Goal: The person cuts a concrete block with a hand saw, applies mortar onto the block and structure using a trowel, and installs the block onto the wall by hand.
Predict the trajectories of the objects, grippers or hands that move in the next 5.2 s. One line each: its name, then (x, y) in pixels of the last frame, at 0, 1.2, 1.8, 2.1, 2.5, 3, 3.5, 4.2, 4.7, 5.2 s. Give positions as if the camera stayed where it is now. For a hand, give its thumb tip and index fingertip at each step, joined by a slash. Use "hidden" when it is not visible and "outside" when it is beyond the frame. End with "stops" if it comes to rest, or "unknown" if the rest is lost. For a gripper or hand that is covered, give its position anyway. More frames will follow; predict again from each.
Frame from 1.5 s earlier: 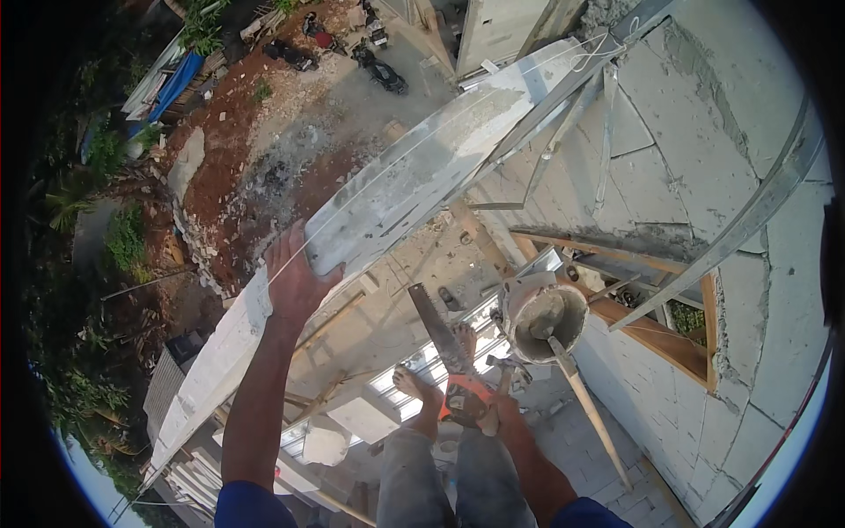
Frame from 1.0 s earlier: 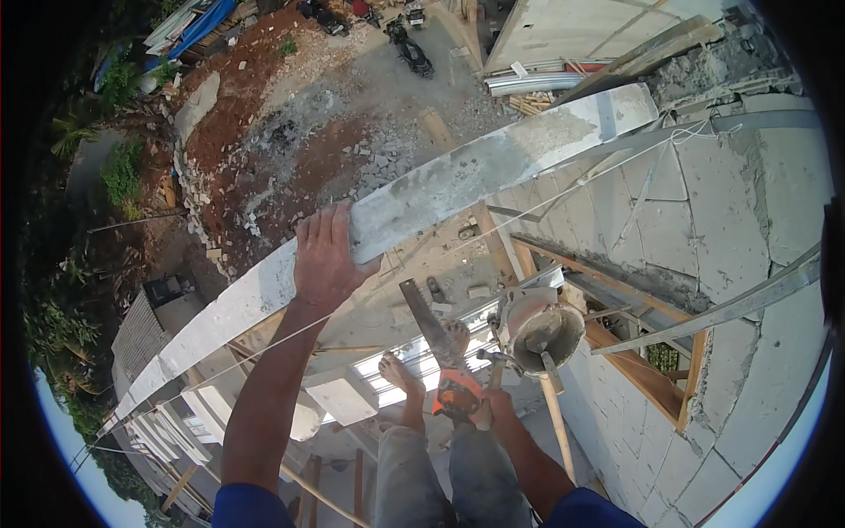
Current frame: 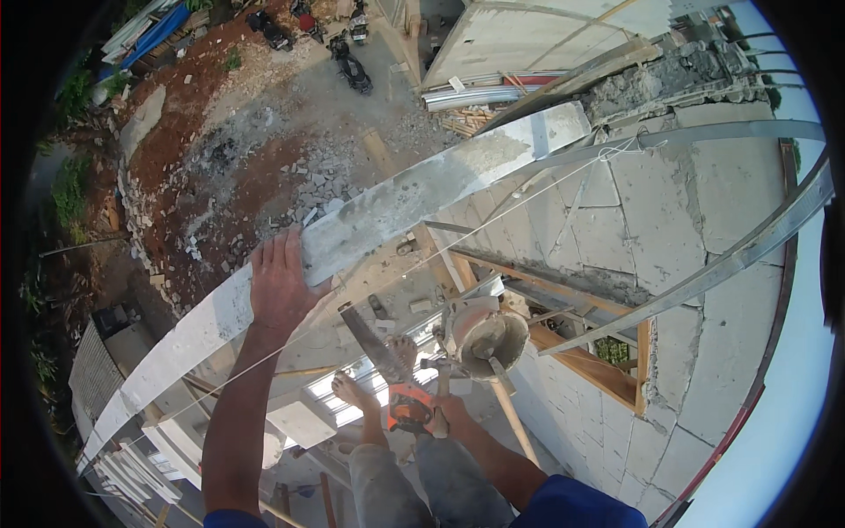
hand saw with orange handle: (392, 370) (384, 384) (383, 391) (373, 389) (327, 392) (297, 388) (293, 388) (292, 396) stops
claw hammer with wooden handle: (442, 383) (430, 407) (440, 410) (440, 394) (393, 361) (343, 369) (330, 369) (316, 382) (318, 385) (326, 382)
left hand: (321, 278)/(295, 225) (307, 264)/(281, 208) (332, 428)/(311, 413) (313, 454)/(303, 452) (321, 465)/(333, 465) (319, 437)/(323, 431) (318, 431)/(324, 424) (311, 426)/(313, 420) unknown
right hand: (431, 397)/(431, 399) (416, 420)/(416, 418) (428, 425)/(427, 426) (433, 409)/(431, 409) (398, 375)/(398, 370) (345, 383)/(350, 381) (329, 382)/(336, 381) (313, 390)/(315, 389) (316, 394)/(320, 394) (324, 391)/(328, 388)

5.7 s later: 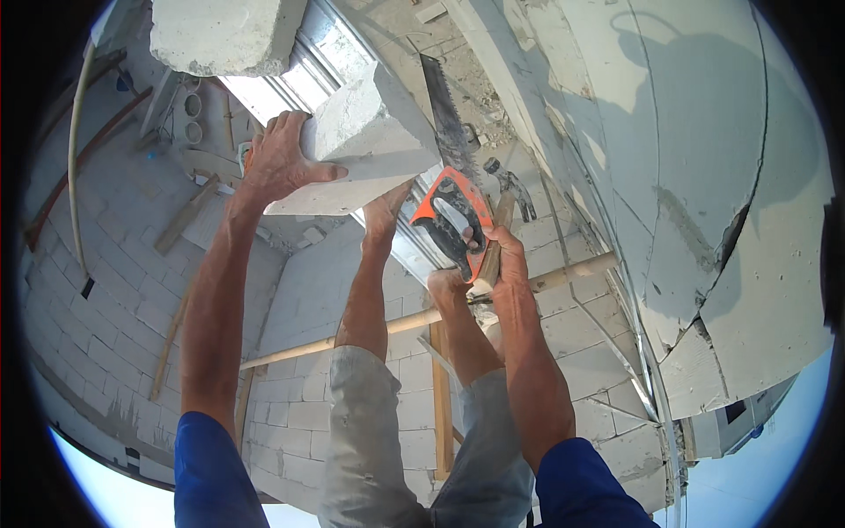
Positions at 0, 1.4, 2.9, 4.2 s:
hand saw with orange handle: (453, 165) (312, 49) stops
claw hammer with wooden handle: (503, 218) (421, 76) (520, 177) (522, 267)
squarish light grey concrete block: (359, 148) (225, 249) (278, 244) (434, 264)
left hand: (342, 173)/(306, 119) (206, 285)/(221, 257) (243, 292)/(207, 244) (370, 290)/(312, 220)
right hand: (486, 226)/(477, 216) (400, 108)/(407, 96) (501, 190)/(505, 181) (508, 277)/(508, 273)

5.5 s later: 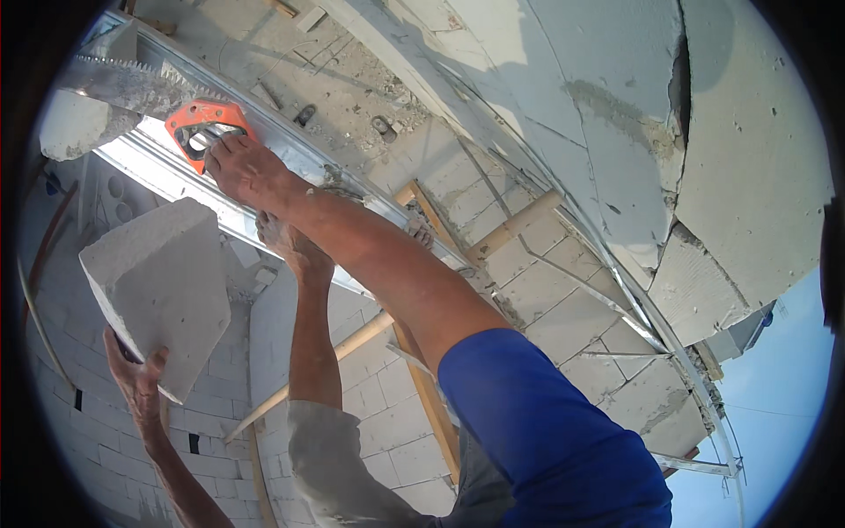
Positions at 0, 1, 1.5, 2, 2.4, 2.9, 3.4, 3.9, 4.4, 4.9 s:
hand saw with orange handle: (161, 100) (462, 134) (491, 207) (459, 218) (413, 189) (266, 298) (174, 289) (97, 274) (133, 268) (122, 163)
squarish light grey concrete block: (162, 290) (200, 208) (233, 167) (226, 166) (258, 154) (255, 159) (255, 164) stops
left hand: (159, 346)/(125, 315) (176, 249)/(140, 189) (214, 181)/(203, 121) (327, 225)/(305, 211) (245, 131)/(217, 96) (254, 147)/(207, 107) (256, 147)/(223, 95) (257, 153)/(225, 106) (263, 156)/(236, 107) (256, 157)/(228, 108)
right hand: (223, 170)/(214, 152) (431, 243)/(438, 222) (443, 261)/(454, 250) (445, 253)/(456, 242) (463, 254)/(477, 244) (425, 304)/(441, 264) (399, 330)/(410, 278) (353, 305)/(346, 251) (396, 312)/(386, 254) (376, 274)/(367, 220)

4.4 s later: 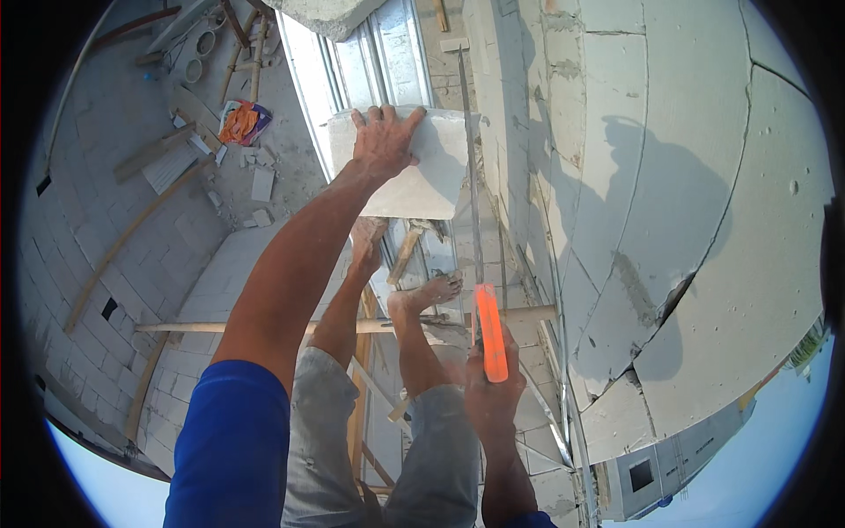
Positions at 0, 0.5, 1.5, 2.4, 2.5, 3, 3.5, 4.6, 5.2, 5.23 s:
hand saw with orange handle: (478, 238) (476, 182) (459, 265) (456, 255) (466, 181) (463, 203) (459, 300) (460, 237) (456, 201) (451, 206)
left hand: (411, 160)/(421, 109) (406, 155)/(417, 105) (402, 156)/(411, 107) (400, 156)/(409, 105) stops
right hand: (481, 331)/(499, 298) (475, 303)/(489, 270) (442, 343)/(466, 311) (437, 319)/(462, 288) (443, 295)/(462, 269) (445, 311)/(461, 284) (447, 357)/(468, 328) (445, 329)/(454, 313) (433, 343)/(452, 311) (431, 340)/(452, 306)

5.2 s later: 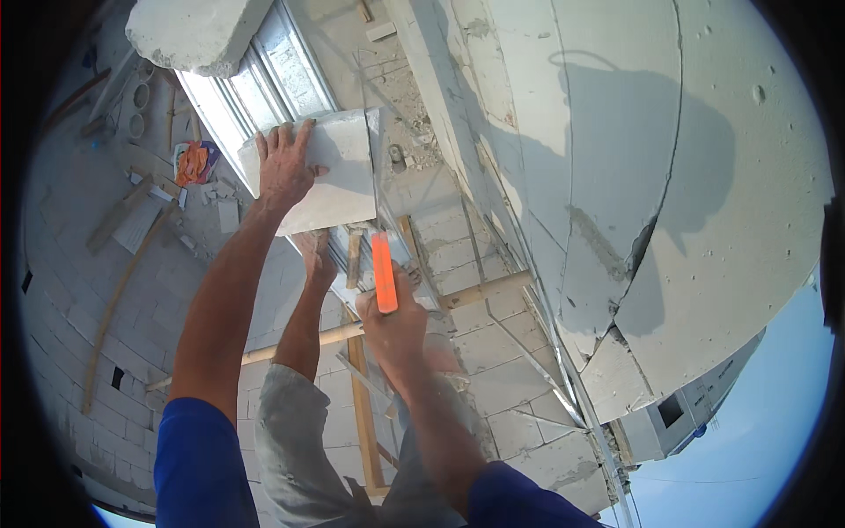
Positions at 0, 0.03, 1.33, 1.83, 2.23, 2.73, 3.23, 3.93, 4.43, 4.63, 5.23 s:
hand saw with orange handle: (376, 198) (373, 204) (375, 237) (389, 289) (389, 288) (389, 278) (376, 197) (384, 210) (382, 238) (384, 239) (378, 201)
left hand: (318, 166)/(309, 116) (318, 166)/(308, 115) (313, 165)/(306, 115) (314, 166)/(306, 116) (312, 162)/(304, 112) (315, 162)/(307, 112) (312, 162)/(295, 110) (329, 199)/(332, 127) unknown
right hand: (386, 345)/(398, 309) (385, 342)/(398, 304) (386, 347)/(394, 318) (398, 364)/(408, 336) (391, 363)/(411, 325) (396, 355)/(408, 325) (380, 286)/(391, 256) (399, 320)/(409, 293) (393, 351)/(408, 308) (392, 332)/(401, 301) (399, 303)/(405, 283)

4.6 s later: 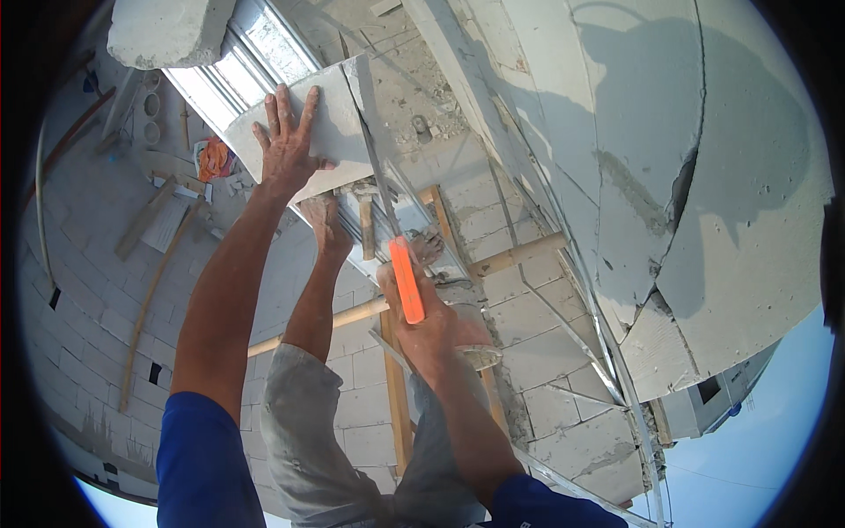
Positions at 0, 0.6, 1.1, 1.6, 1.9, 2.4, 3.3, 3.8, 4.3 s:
hand saw with orange handle: (384, 198) (373, 157) (379, 157) (395, 165) (396, 178) (395, 170) (401, 153) (407, 174) (450, 233)
left hand: (327, 160)/(319, 87) (326, 160)/(315, 87) (326, 163)/(317, 88) (315, 139)/(307, 85) (315, 137)/(302, 88) (316, 143)/(305, 91) (323, 147)/(305, 87) (314, 139)/(301, 86) unknown
right hand: (400, 301)/(408, 265) (405, 267)/(411, 245) (408, 266)/(412, 243) (402, 261)/(414, 225) (394, 269)/(413, 233) (379, 249)/(399, 226) (378, 239)/(398, 215) (389, 264)/(407, 237) (416, 336)/(449, 297)

